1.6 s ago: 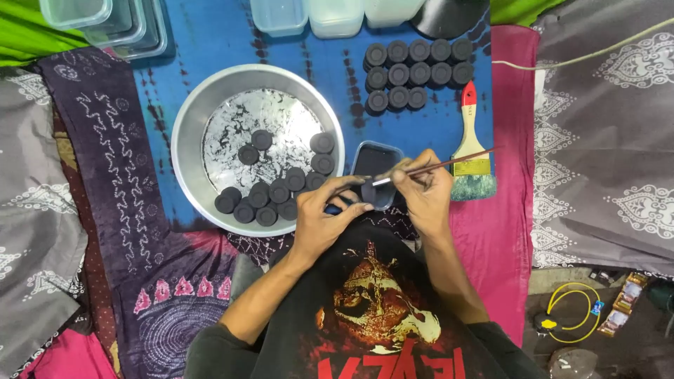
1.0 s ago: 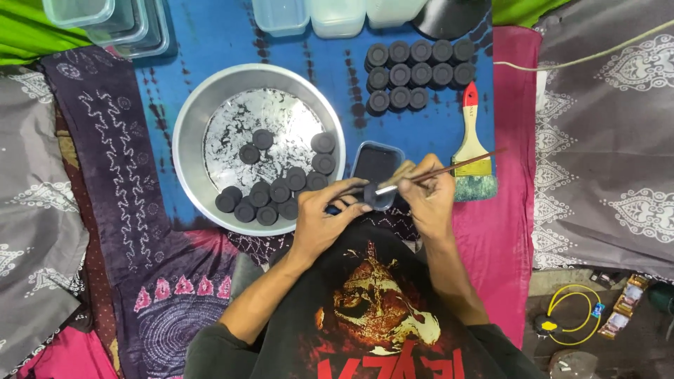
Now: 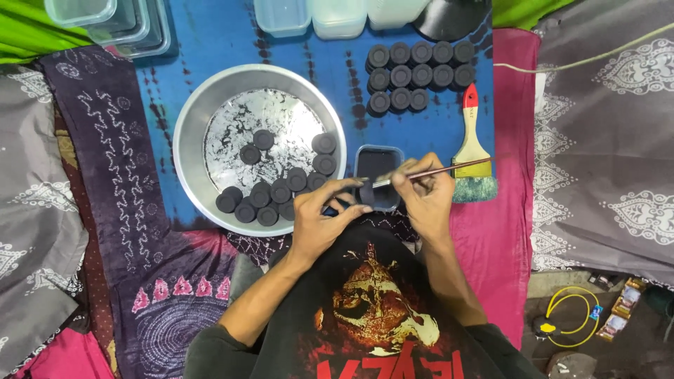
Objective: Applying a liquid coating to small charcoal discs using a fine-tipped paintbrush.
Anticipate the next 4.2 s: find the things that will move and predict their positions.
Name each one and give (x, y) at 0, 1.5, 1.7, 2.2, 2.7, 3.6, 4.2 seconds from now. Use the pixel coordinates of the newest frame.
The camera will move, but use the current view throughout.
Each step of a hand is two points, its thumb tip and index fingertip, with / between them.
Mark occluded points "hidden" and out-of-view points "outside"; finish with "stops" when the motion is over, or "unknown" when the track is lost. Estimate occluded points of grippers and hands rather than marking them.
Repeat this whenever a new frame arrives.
black charcoal disc: (366, 194) (353, 194) (359, 194) (366, 196) stops
thin fine-tipped paintbrush: (433, 173) (444, 164) (443, 175) (442, 176) (443, 171) (443, 165) (438, 164)
left hand: (371, 203)/(363, 182) (355, 210)/(347, 181) (363, 207)/(355, 183) (373, 207)/(363, 187) (370, 198)/(360, 179) (371, 204)/(362, 183) (369, 205)/(360, 185)
right hand: (388, 174)/(403, 177) (401, 164)/(408, 163) (396, 181)/(410, 180) (386, 180)/(404, 183) (387, 175)/(404, 179) (394, 168)/(409, 169) (390, 166)/(405, 168)

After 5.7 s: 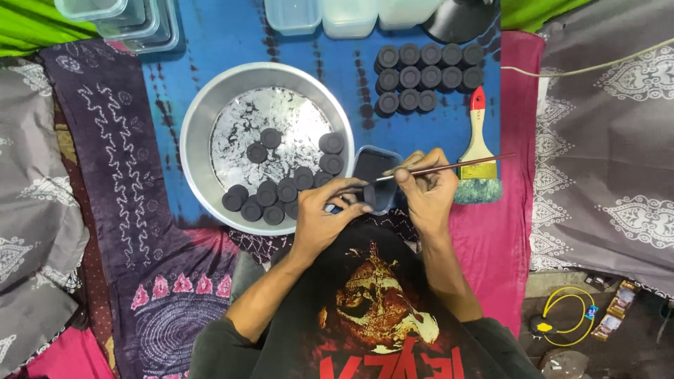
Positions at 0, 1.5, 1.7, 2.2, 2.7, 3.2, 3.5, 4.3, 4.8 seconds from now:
right hand: (394, 168)/(409, 173) (388, 182)/(404, 180) (393, 179)/(407, 178) (393, 184)/(408, 180) (399, 172)/(412, 171) (393, 183)/(408, 180) (393, 176)/(407, 175) (397, 185)/(412, 179) (403, 179)/(419, 176)

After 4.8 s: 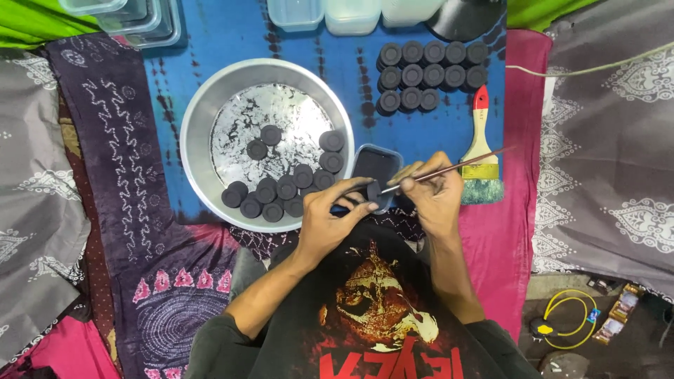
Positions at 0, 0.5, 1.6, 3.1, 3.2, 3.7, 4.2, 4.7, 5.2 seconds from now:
thin fine-tipped paintbrush: (448, 168) (449, 165) (450, 184) (439, 177) (441, 175) (439, 179) (438, 176) (436, 176) (442, 172)
right hand: (402, 178)/(418, 175) (396, 168)/(413, 170) (388, 178)/(410, 184) (375, 187)/(397, 185) (375, 186)/(397, 183) (371, 187)/(395, 185) (372, 182)/(393, 182) (375, 182)/(393, 182) (382, 177)/(398, 177)

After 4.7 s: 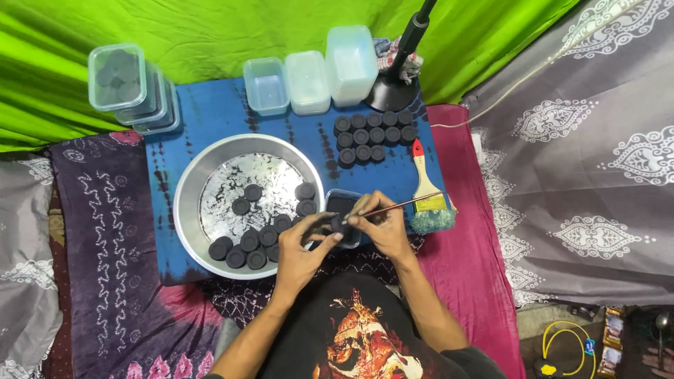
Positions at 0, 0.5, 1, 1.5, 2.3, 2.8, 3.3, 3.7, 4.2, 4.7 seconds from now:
right hand: (345, 219)/(360, 217) (350, 213)/(363, 212) (341, 230)/(346, 222) (342, 232)/(353, 226) (357, 225)/(359, 220) (354, 227)/(356, 223) (355, 232)/(358, 229) (354, 232)/(356, 228) (353, 224)/(355, 222) (354, 223)/(356, 220)

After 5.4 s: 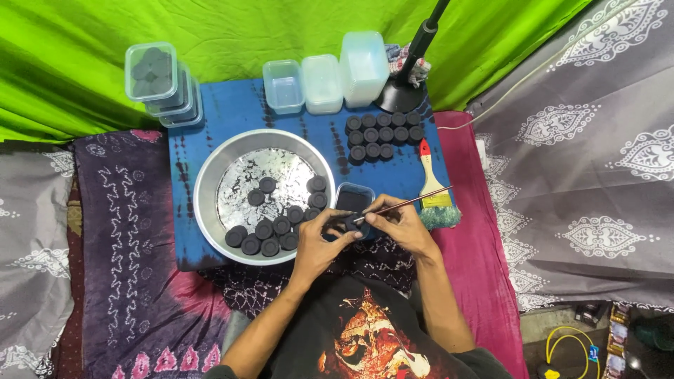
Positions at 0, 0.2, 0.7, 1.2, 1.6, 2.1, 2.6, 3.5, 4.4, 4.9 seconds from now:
black charcoal disc: (354, 222) (355, 222) (353, 223) (353, 224) (352, 224) (352, 222) (344, 209) (355, 214) (344, 213) (348, 219)
left hand: (360, 233)/(351, 214) (361, 234)/(351, 214) (359, 235)/(350, 216) (360, 235)/(350, 216) (360, 234)/(350, 214) (356, 226)/(351, 220) (343, 214)/(343, 203) (351, 221)/(344, 203) (347, 221)/(343, 200) (352, 231)/(345, 210)
right hand: (365, 216)/(366, 213) (364, 217)/(365, 216) (364, 216)/(367, 217) (367, 217)/(368, 217) (367, 224)/(370, 222) (361, 223)/(364, 223) (352, 208)/(354, 207) (362, 207)/(362, 209) (357, 210)/(359, 207) (363, 224)/(369, 220)

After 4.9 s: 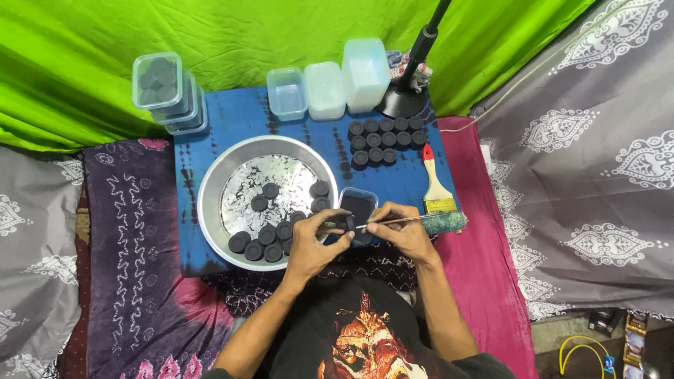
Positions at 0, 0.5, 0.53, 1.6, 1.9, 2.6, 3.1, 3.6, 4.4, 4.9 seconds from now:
thin fine-tipped paintbrush: (403, 220) (407, 219) (406, 218) (409, 221) (411, 217) (408, 218) (407, 217) (402, 202) (404, 203) (399, 204)
right hand: (365, 228)/(371, 224) (364, 224)/(369, 221) (364, 224)/(369, 221) (365, 229)/(373, 222) (368, 219)/(378, 215) (366, 219)/(378, 218) (365, 224)/(367, 220) (367, 214)/(372, 212) stops

